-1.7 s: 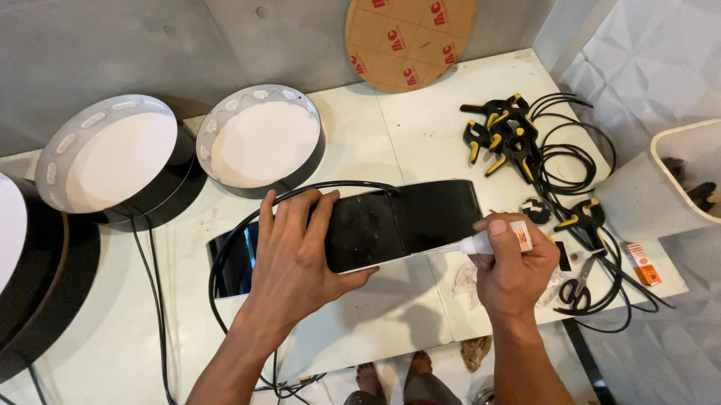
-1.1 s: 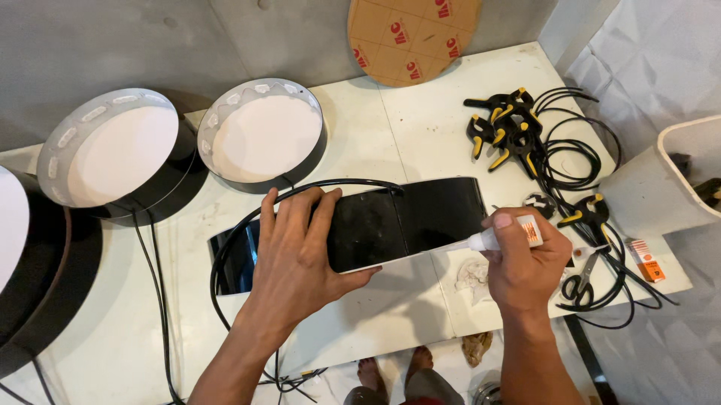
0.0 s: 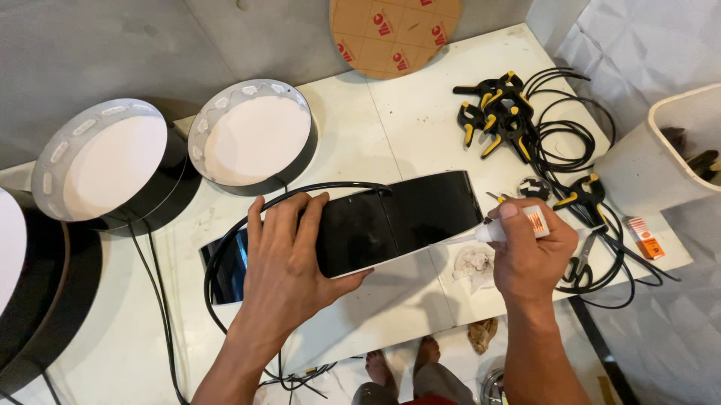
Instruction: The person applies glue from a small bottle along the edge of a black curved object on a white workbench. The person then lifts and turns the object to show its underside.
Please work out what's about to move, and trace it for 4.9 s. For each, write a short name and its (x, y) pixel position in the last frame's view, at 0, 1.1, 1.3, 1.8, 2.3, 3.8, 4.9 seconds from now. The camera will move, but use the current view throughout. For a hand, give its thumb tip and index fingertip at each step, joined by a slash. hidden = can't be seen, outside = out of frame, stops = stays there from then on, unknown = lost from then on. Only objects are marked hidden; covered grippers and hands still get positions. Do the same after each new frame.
black round lamp housing with cable: (341, 233) (336, 258) (336, 259) (336, 257) (336, 255) (340, 248) (342, 248)
small white glue bottle: (514, 226) (481, 226) (491, 239) (464, 270) (452, 269) (488, 262) (519, 260)
left hand: (368, 264)/(325, 197) (387, 290)/(337, 224) (390, 293)/(339, 230) (393, 289)/(341, 226) (396, 287)/(342, 224) (393, 277)/(340, 217) (394, 277)/(341, 218)
right hand: (508, 207)/(496, 218) (499, 219)/(480, 215) (503, 235)/(487, 228) (458, 262)/(445, 261) (438, 262)/(433, 263) (480, 250)/(471, 251) (514, 246)/(502, 251)

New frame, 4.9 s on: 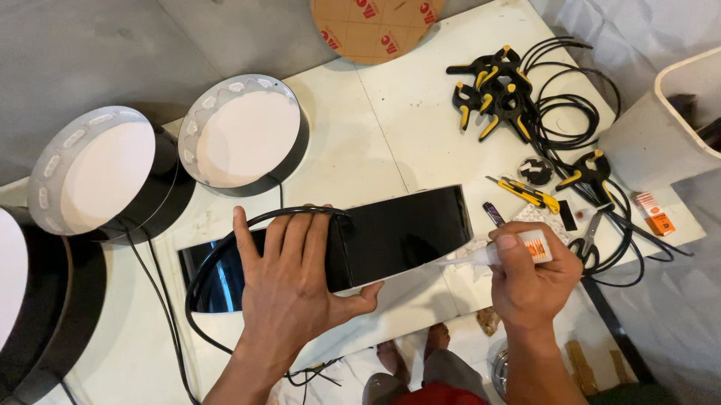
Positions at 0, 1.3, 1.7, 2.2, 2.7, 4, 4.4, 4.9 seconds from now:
black round lamp housing with cable: (326, 250) (325, 249) (324, 249) (324, 248) (326, 248) (354, 244) (350, 241) (347, 243)
small white glue bottle: (513, 250) (526, 243) (524, 243) (538, 240) (538, 235) (547, 209) (521, 210) (525, 212)
left hand: (382, 276)/(322, 219) (379, 275)/(318, 217) (378, 274)/(317, 216) (378, 276)/(315, 217) (375, 276)/(314, 216) (332, 287)/(277, 219) (328, 276)/(278, 187) (342, 290)/(329, 191)
right hand: (506, 236)/(495, 241) (521, 227)/(511, 232) (518, 227)/(508, 232) (536, 225)/(525, 228) (536, 220)/(528, 224) (571, 188)/(546, 193) (538, 189)/(515, 195) (539, 191)/(517, 198)

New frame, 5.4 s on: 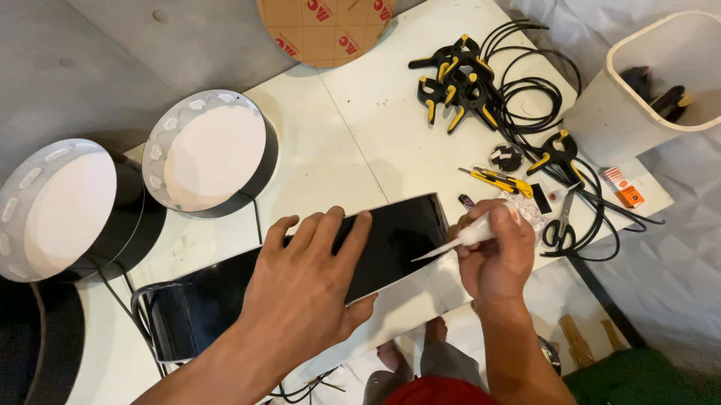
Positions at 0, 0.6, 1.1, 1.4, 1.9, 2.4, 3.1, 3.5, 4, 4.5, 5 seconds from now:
black round lamp housing with cable: (299, 281) (296, 276) (297, 275) (298, 273) (304, 272) (304, 274) (303, 278) (300, 281) (323, 260) (311, 259) (312, 257)
small white glue bottle: (482, 228) (504, 242) (504, 243) (515, 239) (508, 236) (519, 235) (507, 237) (508, 226) (514, 222) (488, 232) (507, 247)
left hand: (370, 301)/(362, 216) (365, 293)/(367, 224) (364, 292)/(366, 223) (363, 289)/(366, 224) (361, 289)/(365, 223) (356, 296)/(362, 229) (350, 306)/(357, 237) (326, 307)/(338, 243) (297, 307)/(306, 238) (338, 300)/(352, 230) (339, 293)/(352, 226)
right hand: (497, 212)/(471, 218) (502, 229)/(489, 230) (499, 227)/(488, 229) (512, 225)/(501, 228) (505, 220)/(494, 224) (518, 216)/(503, 225) (506, 219)/(495, 231) (518, 208)/(503, 215) (532, 204)/(506, 210) (504, 213)/(481, 220) (506, 233)/(489, 236)

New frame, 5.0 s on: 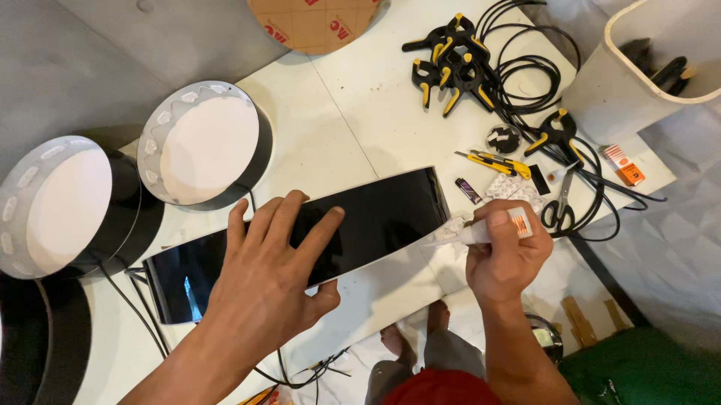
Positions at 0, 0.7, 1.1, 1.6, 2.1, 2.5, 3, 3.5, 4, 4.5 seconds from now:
black round lamp housing with cable: (299, 245) (298, 248) (300, 247) (300, 249) (303, 249) (301, 249) (300, 251) (293, 254) (282, 273) (322, 232)
small white glue bottle: (497, 228) (496, 229) (495, 230) (512, 220) (509, 220) (518, 215) (513, 213) (467, 183) (459, 195) (503, 186)
left hand: (329, 280)/(337, 212) (330, 284)/(338, 216) (330, 282)/(339, 216) (331, 285)/(338, 216) (329, 285)/(339, 219) (322, 287)/(335, 218) (318, 285)/(330, 219) (305, 291)/(319, 221) (327, 296)/(354, 225) (294, 288)/(311, 203)
right hand: (495, 215)/(479, 218) (490, 213)/(483, 216) (490, 215)/(479, 217) (511, 204)/(499, 206) (507, 204)/(495, 206) (517, 198)/(502, 204) (512, 195)/(501, 201) (475, 158)/(460, 172) (466, 172)/(450, 184) (520, 157)/(489, 175)

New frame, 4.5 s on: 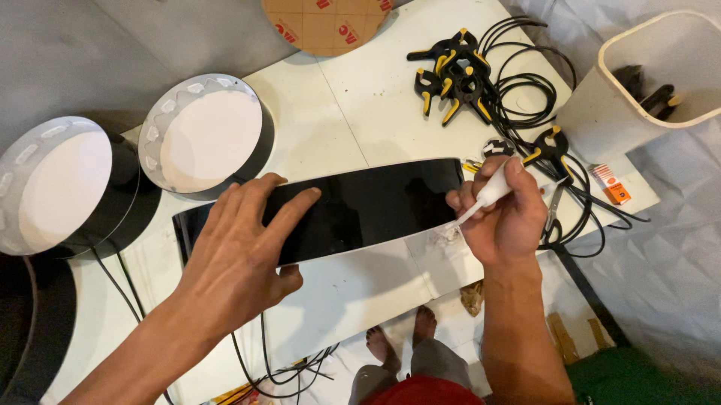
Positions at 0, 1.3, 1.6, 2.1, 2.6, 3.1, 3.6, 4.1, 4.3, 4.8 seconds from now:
black round lamp housing with cable: (321, 218) (317, 211) (316, 211) (319, 210) (316, 211) (321, 214) (316, 219) (311, 222) stops
small white glue bottle: (496, 187) (511, 209) (514, 207) (518, 205) (538, 202) (534, 204) (534, 205) (522, 202) stops
left hand: (289, 272)/(312, 189) (321, 256)/(339, 180) (321, 258)/(336, 182) (319, 257)/(337, 182) (317, 259)/(335, 184) (315, 261)/(334, 187) (301, 269)/(318, 194) (288, 271)/(301, 195) (288, 272)/(301, 196) (278, 281)/(291, 200)
right hand: (513, 160)/(483, 175) (516, 190)/(497, 199) (517, 189)/(503, 200) (523, 187)/(506, 200) (546, 184)/(525, 195) (540, 186)/(525, 200) (542, 188)/(528, 200) (529, 184)/(515, 198) (526, 186)/(513, 194) (536, 179)/(522, 188)

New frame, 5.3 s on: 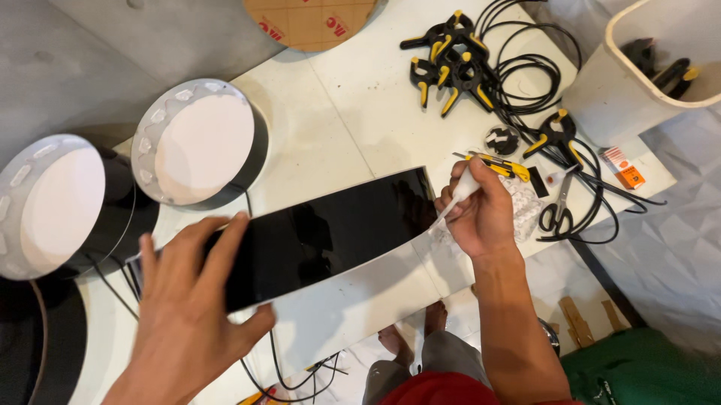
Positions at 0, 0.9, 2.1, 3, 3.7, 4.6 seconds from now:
small white glue bottle: (466, 186) (453, 206) (470, 222) (489, 220) (496, 214) (504, 209)
left hand: (265, 313)/(243, 216) (287, 290)/(281, 199) (292, 290)/(281, 197) (293, 293)/(281, 200) (292, 295)/(282, 204) (289, 297)/(279, 204)
right hand: (473, 161)/(456, 175) (462, 176)/(441, 193) (469, 204)/(457, 212) (491, 201)/(480, 212) (497, 196)/(489, 209) (506, 189)/(500, 209)

